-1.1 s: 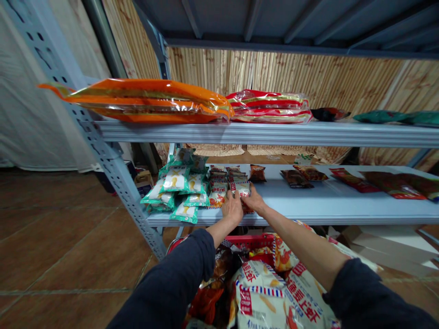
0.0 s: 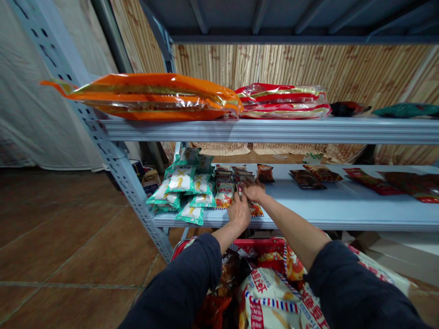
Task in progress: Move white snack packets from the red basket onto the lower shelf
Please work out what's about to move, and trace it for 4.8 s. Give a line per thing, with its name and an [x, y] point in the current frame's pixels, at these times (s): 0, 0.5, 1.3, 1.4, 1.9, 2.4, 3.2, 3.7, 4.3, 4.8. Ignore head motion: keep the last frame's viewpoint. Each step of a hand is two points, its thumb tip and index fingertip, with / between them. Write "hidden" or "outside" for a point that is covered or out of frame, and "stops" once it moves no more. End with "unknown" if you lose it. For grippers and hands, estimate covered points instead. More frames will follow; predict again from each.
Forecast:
white snack packet with striped edges: [246, 190] [247, 191] [256, 213] stops
left hand: [245, 207]/[245, 194] [244, 205]/[245, 195] [300, 242]/[296, 231] [308, 250]/[298, 238] [338, 302]/[320, 285] outside/[348, 328] outside/[348, 322] outside/[340, 297] outside outside
right hand: [243, 184]/[242, 184] [247, 186]/[247, 178] [267, 211]/[251, 201] [271, 218]/[254, 206] [281, 236]/[268, 221] [279, 242]/[272, 232] [287, 252]/[284, 249] [286, 258]/[283, 253] [282, 265]/[279, 262] [296, 263]/[291, 249]

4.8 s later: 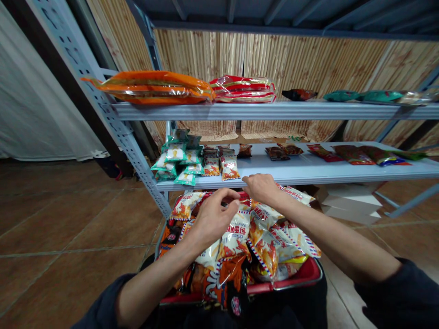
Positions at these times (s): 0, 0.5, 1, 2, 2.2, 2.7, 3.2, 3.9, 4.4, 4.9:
white snack packet with striped edges: [187, 204] [187, 204] [189, 201] [208, 193] [214, 195] [219, 196] [221, 196] [219, 196] [220, 193] [219, 198]
left hand: [238, 204]/[241, 201] [221, 232]/[224, 226] [201, 208]/[198, 199] [207, 206]/[196, 181] [214, 213]/[202, 189] [201, 208]/[205, 205] [202, 215]/[203, 215] [200, 219]/[203, 221] [200, 215]/[197, 201] [205, 211]/[209, 198]
right hand: [246, 188]/[246, 184] [257, 190]/[253, 189] [243, 206]/[236, 204] [218, 182]/[216, 182] [219, 184]/[219, 183] [226, 179]/[223, 177] [228, 178]/[225, 177] [228, 175]/[225, 175] [225, 173]/[222, 173] [217, 174]/[215, 174]

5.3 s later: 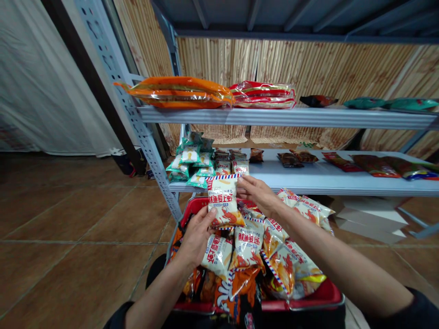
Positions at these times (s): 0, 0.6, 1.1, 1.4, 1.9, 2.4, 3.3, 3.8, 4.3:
white snack packet with striped edges: [224, 201] [228, 202] [224, 197] [225, 200] [230, 201] [232, 202] [235, 201] stops
left hand: [216, 211]/[221, 205] [221, 212]/[224, 207] [221, 207]/[221, 200] [225, 209]/[223, 198] [230, 214]/[227, 200] [231, 213]/[227, 200] [233, 210]/[229, 199] [235, 212]/[230, 198] [233, 214]/[229, 199]
right hand: [238, 181]/[234, 180] [242, 184]/[239, 185] [238, 206]/[233, 199] [238, 206]/[235, 201] [242, 205]/[240, 201] [245, 206]/[242, 202] [246, 206]/[244, 200] [247, 208]/[243, 196] [242, 206]/[241, 196]

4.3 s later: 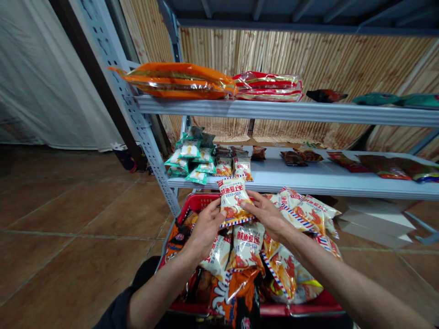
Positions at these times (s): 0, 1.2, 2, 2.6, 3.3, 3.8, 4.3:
white snack packet with striped edges: [235, 200] [220, 183] [229, 207] [231, 208] [235, 205] stops
left hand: [231, 211]/[228, 195] [226, 195]/[223, 182] [224, 212]/[226, 196] [222, 215]/[225, 199] [228, 215]/[225, 197] [229, 219]/[226, 200] [226, 218]/[226, 204]
right hand: [242, 203]/[242, 192] [231, 226]/[226, 197] [247, 182]/[240, 186] [249, 180]/[250, 189] [248, 181]/[244, 178] [245, 177]/[243, 184] [244, 173]/[241, 175]

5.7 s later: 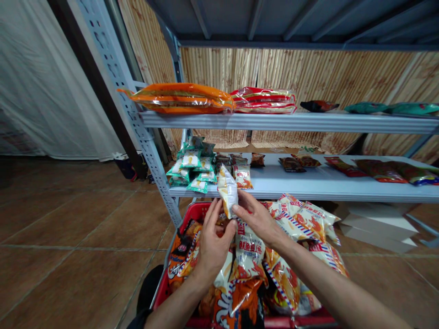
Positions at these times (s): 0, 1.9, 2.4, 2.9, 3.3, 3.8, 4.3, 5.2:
white snack packet with striped edges: [228, 191] [229, 174] [225, 177] [223, 175] stops

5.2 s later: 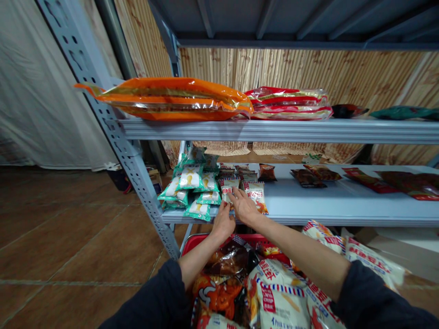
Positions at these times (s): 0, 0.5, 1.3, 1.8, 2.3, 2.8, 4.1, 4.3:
white snack packet with striped edges: [277, 302] [277, 302] [277, 302] [277, 302] [277, 302] [277, 302] [258, 255] [257, 255]
left hand: [231, 216]/[231, 203] [231, 218]/[231, 205] [228, 223]/[230, 214] [227, 237]/[230, 228] [261, 290]/[263, 278] [271, 295]/[267, 297] [240, 264]/[237, 269] [240, 260]/[235, 262]

